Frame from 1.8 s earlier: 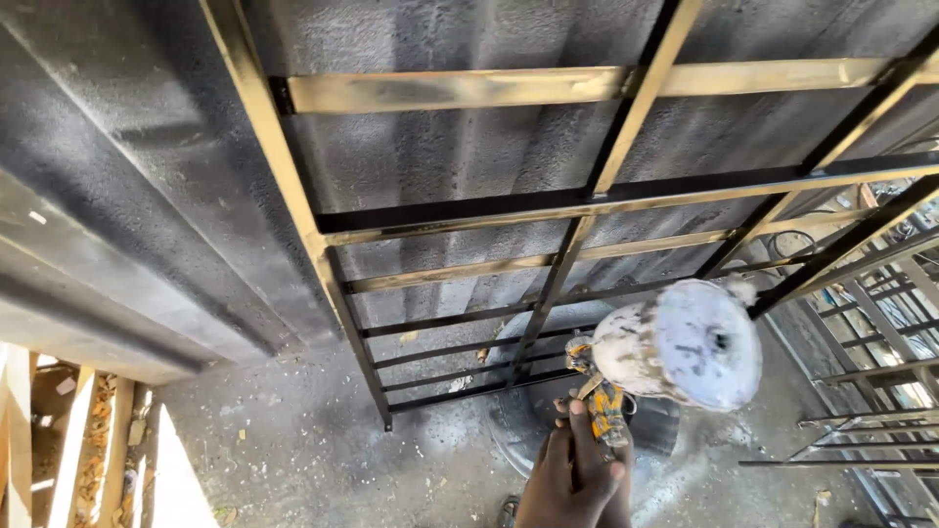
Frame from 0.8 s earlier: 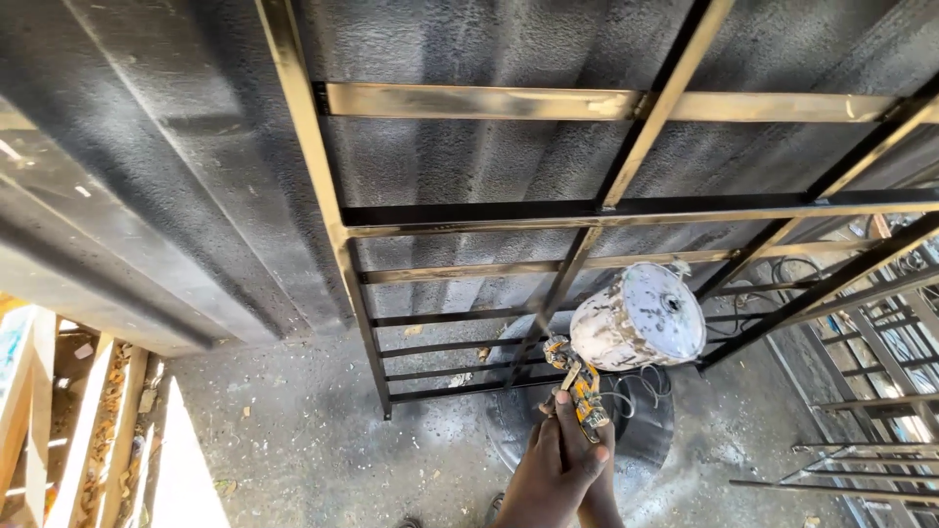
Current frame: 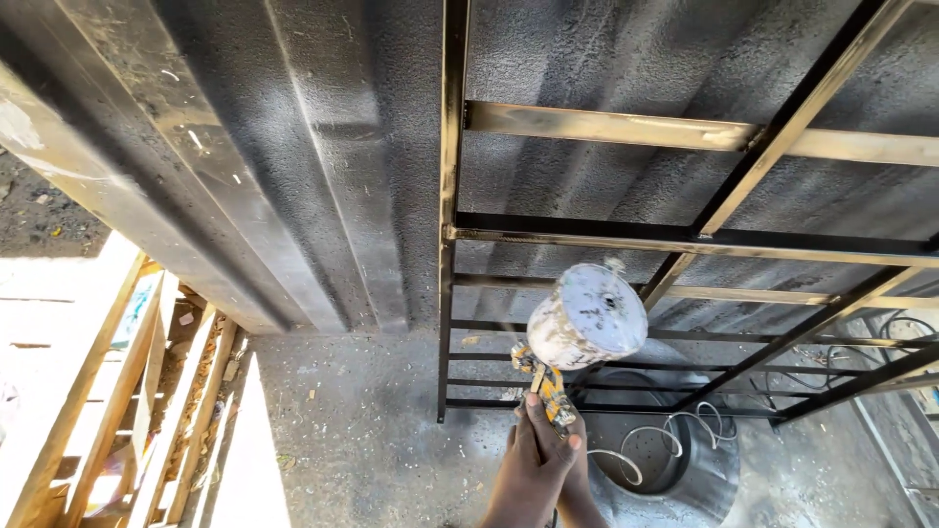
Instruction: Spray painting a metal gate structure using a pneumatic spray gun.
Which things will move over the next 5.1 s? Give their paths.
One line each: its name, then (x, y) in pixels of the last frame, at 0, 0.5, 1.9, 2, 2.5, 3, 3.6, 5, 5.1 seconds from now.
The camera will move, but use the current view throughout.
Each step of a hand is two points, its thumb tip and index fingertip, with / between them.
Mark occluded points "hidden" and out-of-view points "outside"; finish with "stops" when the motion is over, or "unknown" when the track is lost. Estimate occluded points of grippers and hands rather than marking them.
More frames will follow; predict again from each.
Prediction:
orange spray gun with white paint cup: (565, 348) (726, 389) (713, 401) (710, 400) (681, 377) (921, 402) (897, 390) (881, 379) (867, 378)
left hand: (580, 434)/(525, 403) (703, 476)/(662, 435) (681, 488)/(640, 447) (681, 488)/(641, 450) (715, 468)/(650, 424) (927, 489)/(843, 446) (920, 486)/(840, 451) (923, 465)/(841, 432) (909, 465)/(827, 432)
right hand: (530, 399)/(530, 403) (656, 500)/(636, 482) unknown

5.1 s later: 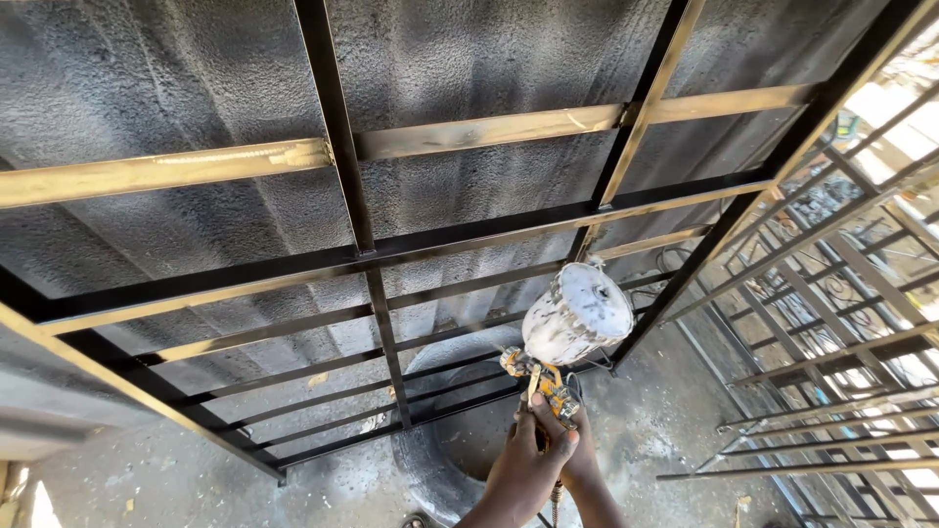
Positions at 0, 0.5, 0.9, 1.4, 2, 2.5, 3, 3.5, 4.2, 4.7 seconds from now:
orange spray gun with white paint cup: (558, 345) (700, 304) (828, 284) (776, 292) (770, 293) (844, 299) (746, 300) (843, 287) outside outside
left hand: (574, 428)/(541, 405) (713, 381)/(661, 360) (837, 353)/(779, 343) (810, 367)/(758, 361) (801, 366)/(751, 358) (853, 365)/(792, 351) (804, 368)/(735, 356) (853, 360)/(784, 348) (729, 182)/(683, 160) (525, 164)/(505, 104)
right hand: (534, 397)/(530, 396) (672, 341)/(659, 352) (775, 324)/(768, 337) (743, 336)/(739, 345) (742, 339)/(735, 354) (774, 337)/(765, 348) (727, 346)/(723, 360) (781, 323)/(769, 336) outside/(908, 237) outside/(936, 205)

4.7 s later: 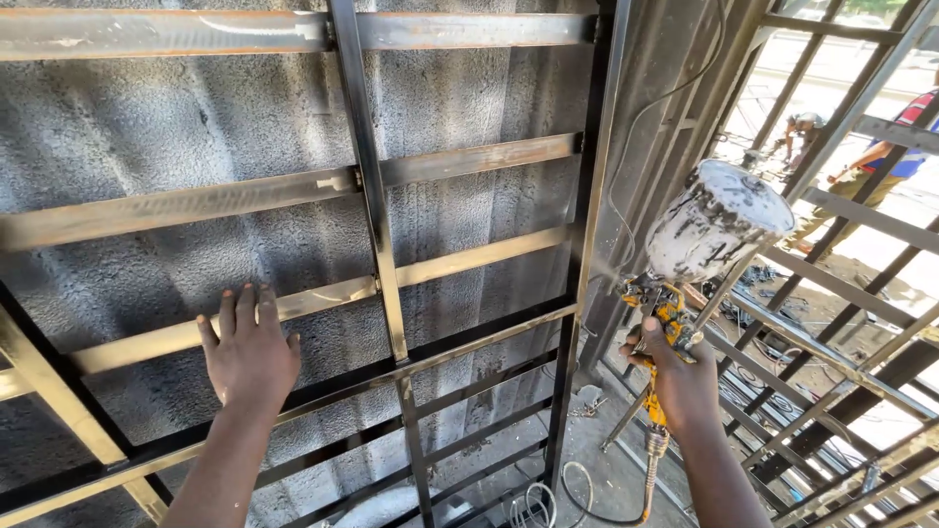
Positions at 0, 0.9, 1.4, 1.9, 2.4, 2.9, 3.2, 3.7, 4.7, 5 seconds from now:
orange spray gun with white paint cup: (684, 270) (534, 275) (569, 260) (680, 263) (565, 317) (652, 292) (672, 290) (449, 340) (368, 358) (409, 372)
left hand: (294, 336)/(263, 288) (292, 338)/(264, 289) (292, 338)/(264, 289) (292, 339)/(263, 290) (290, 340)/(262, 289) (288, 339)/(261, 291) (288, 336)/(258, 290) outside outside outside
right hand: (649, 322)/(639, 321) (523, 341)/(515, 347) (549, 326)/(543, 324) (640, 310)/(630, 317) (554, 381)/(541, 370) (617, 348)/(606, 339) (631, 334)/(619, 363) (412, 410)/(409, 401) (315, 441)/(330, 427) (353, 448)/(359, 437)

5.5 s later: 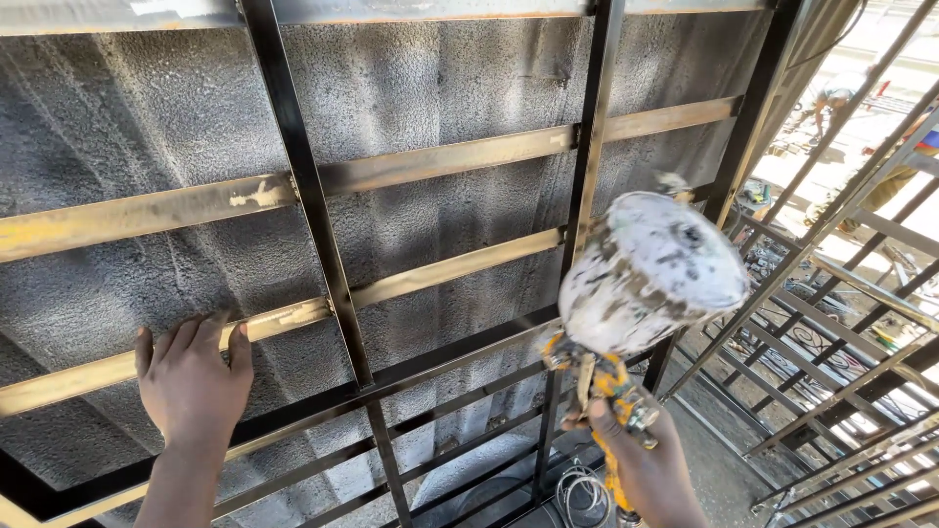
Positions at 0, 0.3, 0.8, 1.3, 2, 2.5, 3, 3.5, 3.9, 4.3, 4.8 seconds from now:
orange spray gun with white paint cup: (616, 331) (713, 312) (581, 362) (590, 357) (601, 355) (683, 335) (564, 367) (467, 405) (400, 440) (251, 457) (106, 513)
left hand: (238, 330)/(227, 313) (238, 329)/(226, 316) (236, 331)/(224, 316) (236, 331)/(224, 316) (237, 331)/(224, 313) (241, 333)/(226, 312) (208, 337)/(205, 315) outside outside/(31, 216) outside/(37, 237) outside/(36, 237)
right hand: (594, 403)/(579, 387) (660, 374)/(645, 370) (557, 434)/(544, 407) (560, 427)/(553, 402) (569, 424)/(562, 396) (636, 391)/(630, 380) (534, 453)/(520, 443) (405, 503)/(416, 464) outside/(360, 489) outside/(243, 510) outside

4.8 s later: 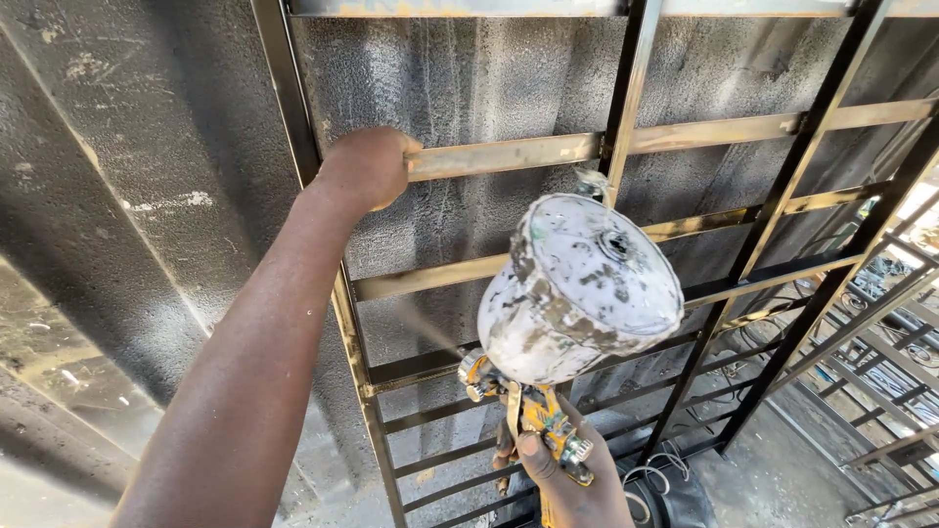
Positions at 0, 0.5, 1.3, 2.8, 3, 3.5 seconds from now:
orange spray gun with white paint cup: (549, 355) (724, 340) (586, 365) (724, 382) (731, 386) (668, 366)
right hand: (527, 431)/(510, 408) (656, 397)/(654, 384) (551, 441)/(535, 423) (652, 434)/(645, 422) (665, 431)/(652, 437) (609, 436)/(610, 401)

